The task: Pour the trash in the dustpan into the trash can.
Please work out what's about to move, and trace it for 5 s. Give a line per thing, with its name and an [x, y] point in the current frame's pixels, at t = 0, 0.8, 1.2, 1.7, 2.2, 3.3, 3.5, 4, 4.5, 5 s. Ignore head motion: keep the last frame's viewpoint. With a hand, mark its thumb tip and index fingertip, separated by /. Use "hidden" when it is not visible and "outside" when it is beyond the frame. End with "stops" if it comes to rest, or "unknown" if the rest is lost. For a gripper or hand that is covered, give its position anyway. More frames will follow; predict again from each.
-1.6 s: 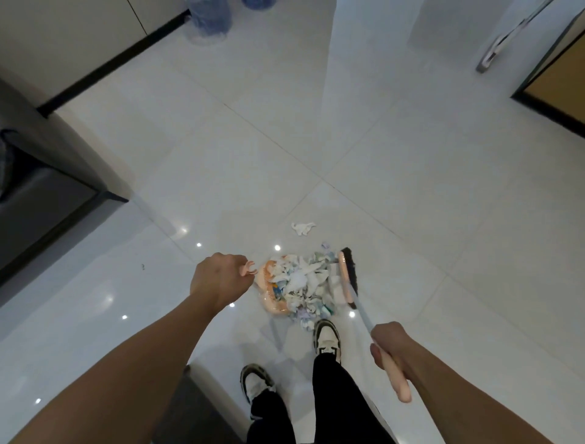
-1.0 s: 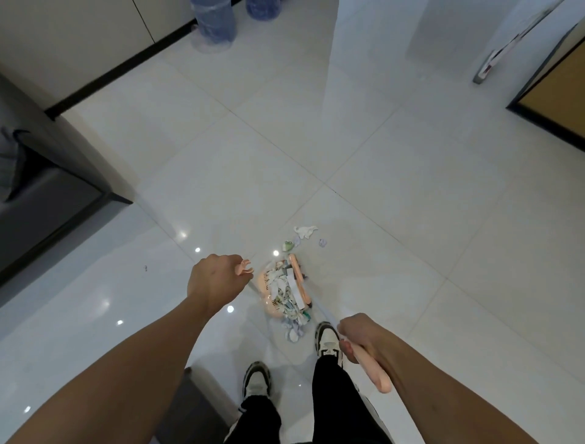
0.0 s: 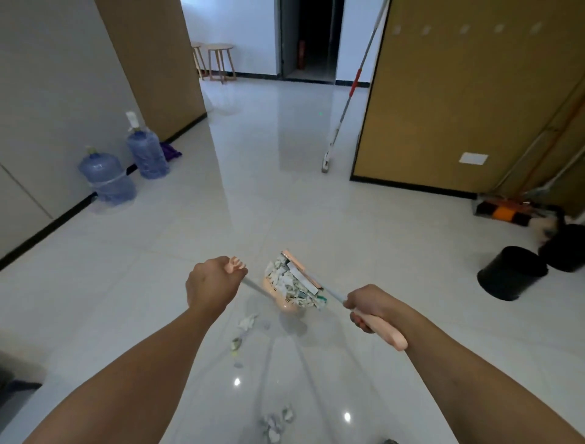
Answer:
peach long-handled dustpan: [279, 290] [532, 236] [579, 197] outside outside outside outside outside outside outside
peach broom with grey pole: [329, 292] [576, 259] outside outside outside outside outside outside outside outside
pile of paper scraps: [294, 285] [542, 238] outside outside outside outside outside outside outside [516, 267]
left hand: [244, 266]/[233, 277] [508, 200]/[494, 205] [560, 167]/[545, 173] outside/[580, 158] outside outside outside outside outside outside
right hand: [349, 307]/[348, 311] outside outside outside outside outside outside outside outside outside

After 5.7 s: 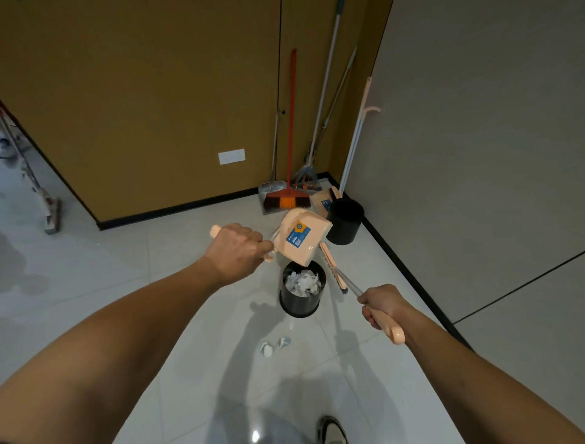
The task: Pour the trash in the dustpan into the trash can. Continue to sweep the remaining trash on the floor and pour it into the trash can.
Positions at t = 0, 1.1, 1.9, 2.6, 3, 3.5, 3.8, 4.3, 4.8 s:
peach long-handled dustpan: [299, 236] [259, 217] [246, 221] [230, 241] [220, 246] [209, 265] [198, 285] [187, 328] [234, 345]
peach broom with grey pole: [351, 286] [323, 213] [274, 217] [281, 224] [255, 218] [248, 252] [235, 273] [267, 295] [280, 335]
left hand: [259, 256]/[259, 253] [230, 212]/[222, 218] [207, 229]/[202, 232] [186, 253]/[182, 259] [179, 259]/[175, 268] [163, 280]/[160, 290] [156, 287]/[151, 293] [145, 328]/[138, 339] [198, 354]/[190, 360]
right hand: [363, 301]/[362, 304] [328, 222]/[328, 221] [282, 228]/[280, 227] [285, 234]/[283, 235] [264, 226]/[265, 227] [265, 256]/[263, 261] [258, 271]/[257, 270] [280, 304]/[281, 308] [306, 337]/[309, 343]

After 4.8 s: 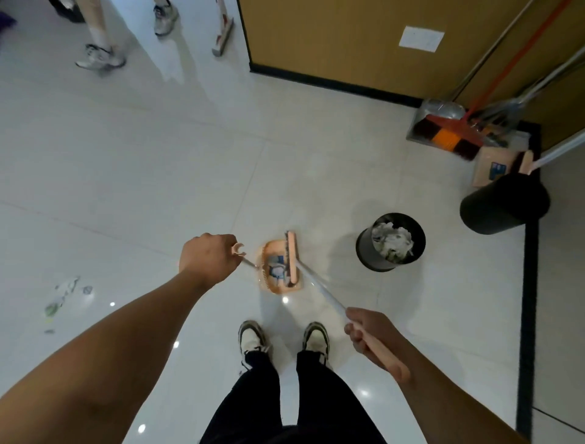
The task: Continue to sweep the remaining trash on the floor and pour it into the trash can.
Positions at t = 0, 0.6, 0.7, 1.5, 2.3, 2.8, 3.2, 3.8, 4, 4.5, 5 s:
peach long-handled dustpan: [274, 266] [164, 339] [116, 357] outside outside outside outside outside outside outside outside
peach broom with grey pole: [323, 291] [223, 314] [178, 328] outside outside outside outside outside outside outside outside
left hand: [240, 252]/[232, 251] [82, 345]/[76, 358] [28, 381]/[25, 394] outside outside outside outside outside outside outside outside
right hand: [346, 316]/[345, 322] [240, 333]/[245, 336] [198, 343]/[204, 344] outside outside outside outside outside outside outside outside

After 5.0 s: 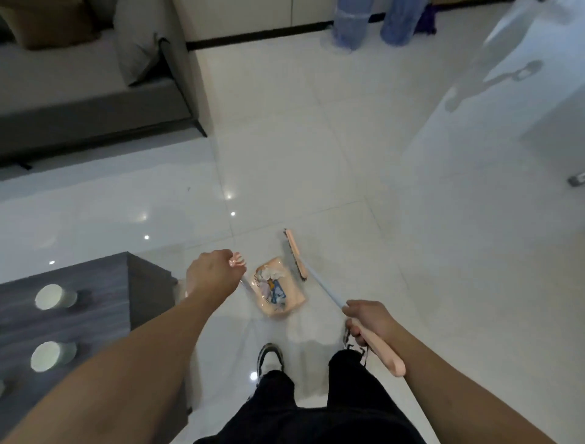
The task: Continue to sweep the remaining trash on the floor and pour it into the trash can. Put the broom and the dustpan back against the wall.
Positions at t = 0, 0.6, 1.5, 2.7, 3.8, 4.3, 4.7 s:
peach long-handled dustpan: [275, 288] [431, 293] outside outside outside outside outside
peach broom with grey pole: [324, 287] [576, 428] outside outside hidden hidden hidden
left hand: [239, 266]/[229, 273] [545, 319]/[524, 314] outside outside unknown
right hand: [343, 312]/[343, 308] outside outside outside unknown

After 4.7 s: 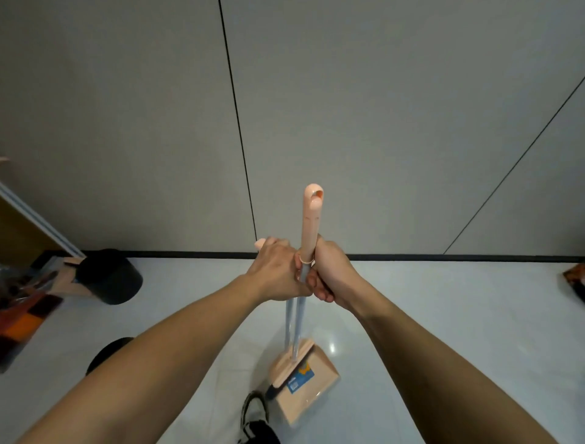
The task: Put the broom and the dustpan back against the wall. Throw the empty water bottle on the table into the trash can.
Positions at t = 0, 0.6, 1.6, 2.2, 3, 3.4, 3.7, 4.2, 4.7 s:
peach long-handled dustpan: [303, 379] [260, 236] [283, 277] stops
peach broom with grey pole: [302, 298] [285, 232] [287, 203] stops
left hand: [315, 287]/[299, 280] [259, 204]/[257, 185] [247, 175]/[243, 168] [313, 189]/[320, 176] outside outside outside unknown
right hand: [309, 247]/[298, 269] [283, 182]/[275, 189] [288, 156]/[285, 166] [325, 211]/[350, 208] outside outside unknown

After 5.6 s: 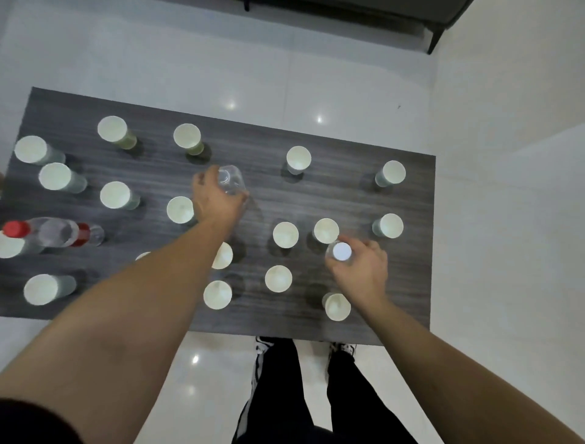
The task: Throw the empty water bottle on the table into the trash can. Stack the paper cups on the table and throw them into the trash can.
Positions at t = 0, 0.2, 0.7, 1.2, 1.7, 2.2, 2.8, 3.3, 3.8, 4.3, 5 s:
clear bottle with white cap: [338, 252] [349, 257] [509, 282] outside outside outside outside outside outside outside hidden
clear bottle with blue label: [230, 181] [245, 186] [465, 200] outside outside outside outside outside outside outside hidden
left hand: [242, 190]/[218, 169] [245, 183]/[234, 175] [527, 183]/[511, 161] outside outside outside outside outside outside outside outside
right hand: [333, 251]/[336, 238] [345, 259]/[347, 247] [563, 303]/[584, 320] outside outside outside outside outside outside outside outside

